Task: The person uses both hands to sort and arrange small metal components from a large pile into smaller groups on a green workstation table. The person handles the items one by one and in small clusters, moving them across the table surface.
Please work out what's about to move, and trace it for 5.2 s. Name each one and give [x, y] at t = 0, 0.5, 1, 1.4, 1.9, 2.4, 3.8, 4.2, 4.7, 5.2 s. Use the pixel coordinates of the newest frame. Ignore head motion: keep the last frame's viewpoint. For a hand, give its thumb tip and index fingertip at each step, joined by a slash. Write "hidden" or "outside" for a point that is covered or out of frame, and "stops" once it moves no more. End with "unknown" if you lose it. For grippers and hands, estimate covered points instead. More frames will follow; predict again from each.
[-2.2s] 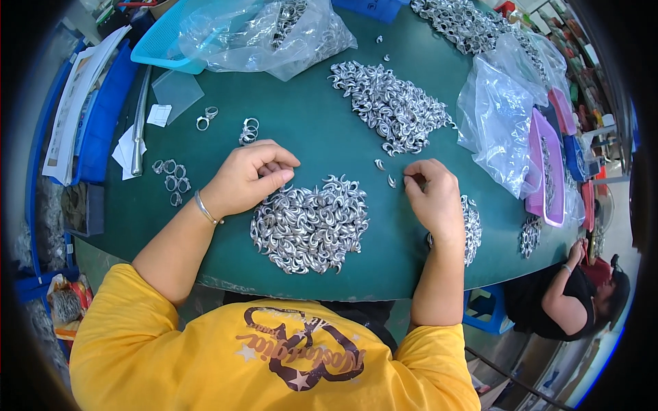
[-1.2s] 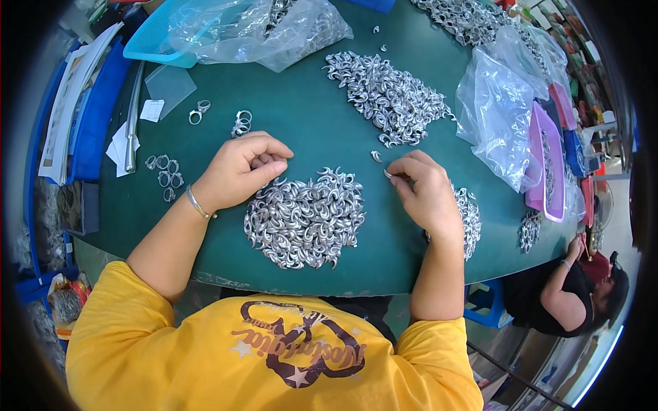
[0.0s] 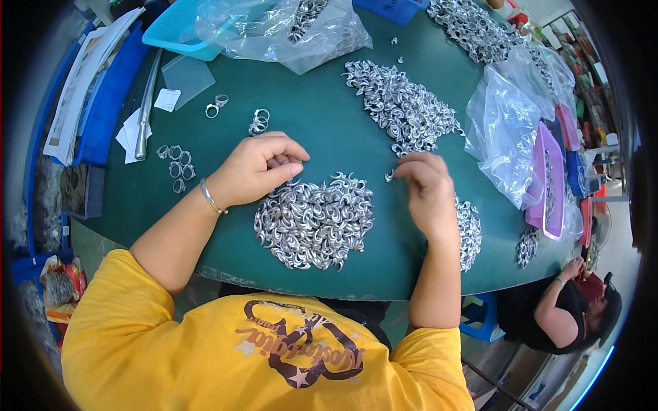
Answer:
curved silver metal piece: hidden hidden hidden [409, 176] [407, 172] [405, 183] [405, 183] [407, 191] [413, 190] [413, 190]
right hand: [409, 173]/[403, 169] [422, 188]/[417, 186] [417, 169]/[401, 152] [416, 178]/[414, 170] [407, 178]/[407, 170] [419, 180]/[416, 174] [424, 185]/[424, 178] [413, 187]/[414, 181] [423, 187]/[423, 180] [420, 181]/[418, 175]

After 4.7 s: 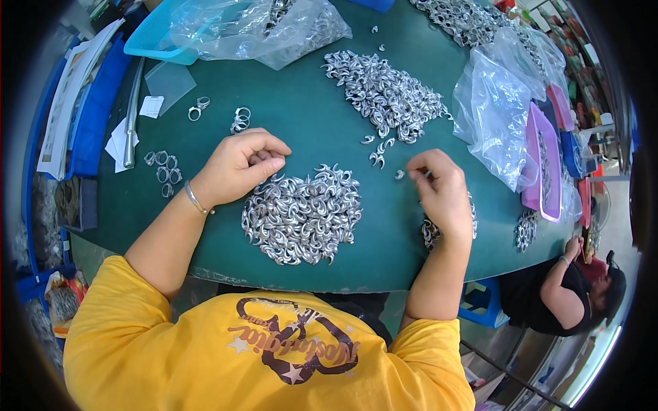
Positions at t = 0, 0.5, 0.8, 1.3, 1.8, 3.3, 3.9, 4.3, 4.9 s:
right hand: [411, 174]/[411, 167] [408, 168]/[406, 162] [402, 177]/[401, 168] [390, 170]/[391, 158] [409, 162]/[412, 155] [401, 170]/[401, 166] [382, 168]/[381, 159] [385, 171]/[385, 165] [386, 201]/[384, 192]

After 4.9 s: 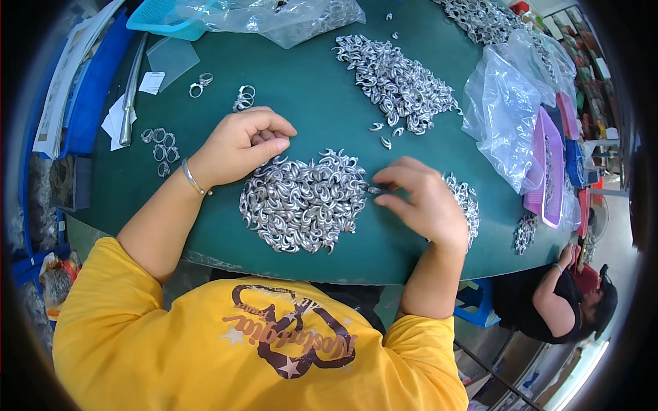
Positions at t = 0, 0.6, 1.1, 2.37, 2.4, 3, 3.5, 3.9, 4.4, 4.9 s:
curved silver metal piece: [376, 126] [376, 126] [376, 126] [376, 126] [376, 126] [397, 149] [390, 159] hidden hidden hidden
right hand: [391, 192]/[390, 182] [399, 149]/[399, 142] [371, 172]/[371, 164] [451, 179]/[451, 172] [451, 178]/[449, 169] [402, 155]/[404, 149] [402, 155]/[405, 148] [375, 147]/[371, 136] [417, 149]/[408, 132] [422, 152]/[423, 143]

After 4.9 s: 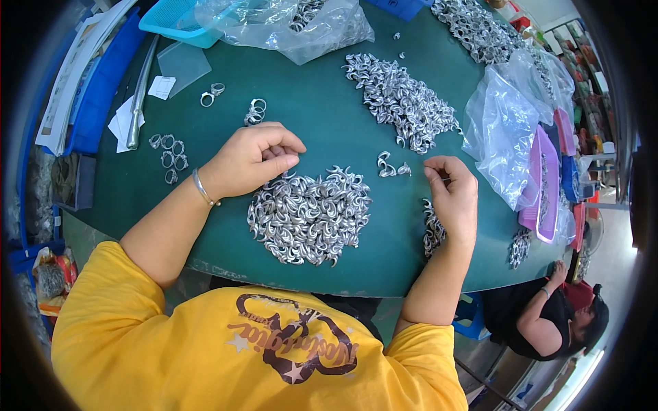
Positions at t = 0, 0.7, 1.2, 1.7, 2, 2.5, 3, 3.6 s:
curved silver metal piece: [391, 172] [391, 172] [394, 181] [412, 168] [408, 174] hidden hidden hidden
right hand: [423, 171]/[424, 162] [415, 172]/[415, 166] [403, 183]/[401, 178] [433, 179]/[433, 174] [423, 174]/[423, 170] [412, 169]/[415, 169] [391, 175]/[399, 168] [390, 169]/[399, 166]

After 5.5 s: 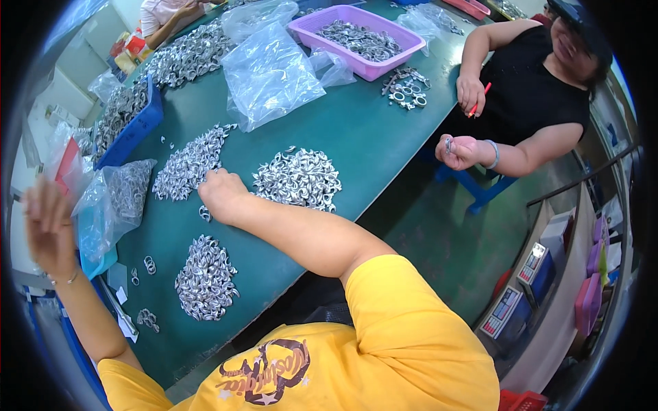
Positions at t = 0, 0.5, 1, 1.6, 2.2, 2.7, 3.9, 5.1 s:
curved silver metal piece: hidden hidden hidden hidden [243, 196] [241, 197] [234, 211] hidden
right hand: [212, 200]/[208, 194] [219, 199]/[215, 194] [228, 194]/[225, 191] [238, 182]/[238, 183] [240, 192]/[238, 189] [243, 186]/[238, 183] [236, 206]/[236, 202] [236, 190]/[236, 187]

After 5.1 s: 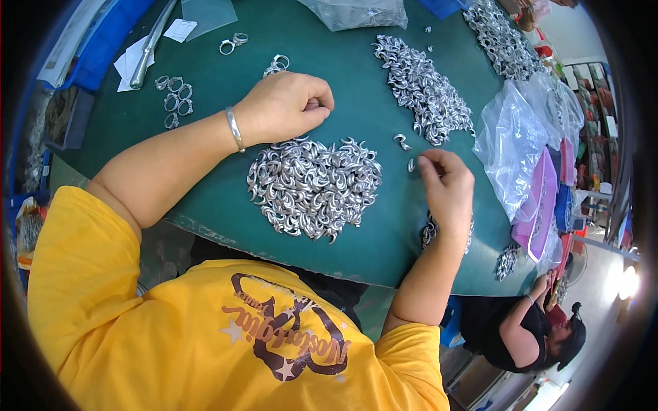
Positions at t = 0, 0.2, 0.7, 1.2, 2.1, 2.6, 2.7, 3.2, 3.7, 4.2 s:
curved silver metal piece: [405, 146] [405, 146] [404, 145] [396, 151] [411, 166] hidden hidden hidden hidden hidden
right hand: [421, 161]/[423, 157] [410, 164]/[413, 160] [406, 147]/[411, 146] [403, 152]/[403, 145] [423, 165]/[423, 159] [397, 170]/[397, 162] [390, 165]/[390, 158] [399, 183]/[405, 176] [410, 194]/[410, 184] [385, 166]/[387, 154]

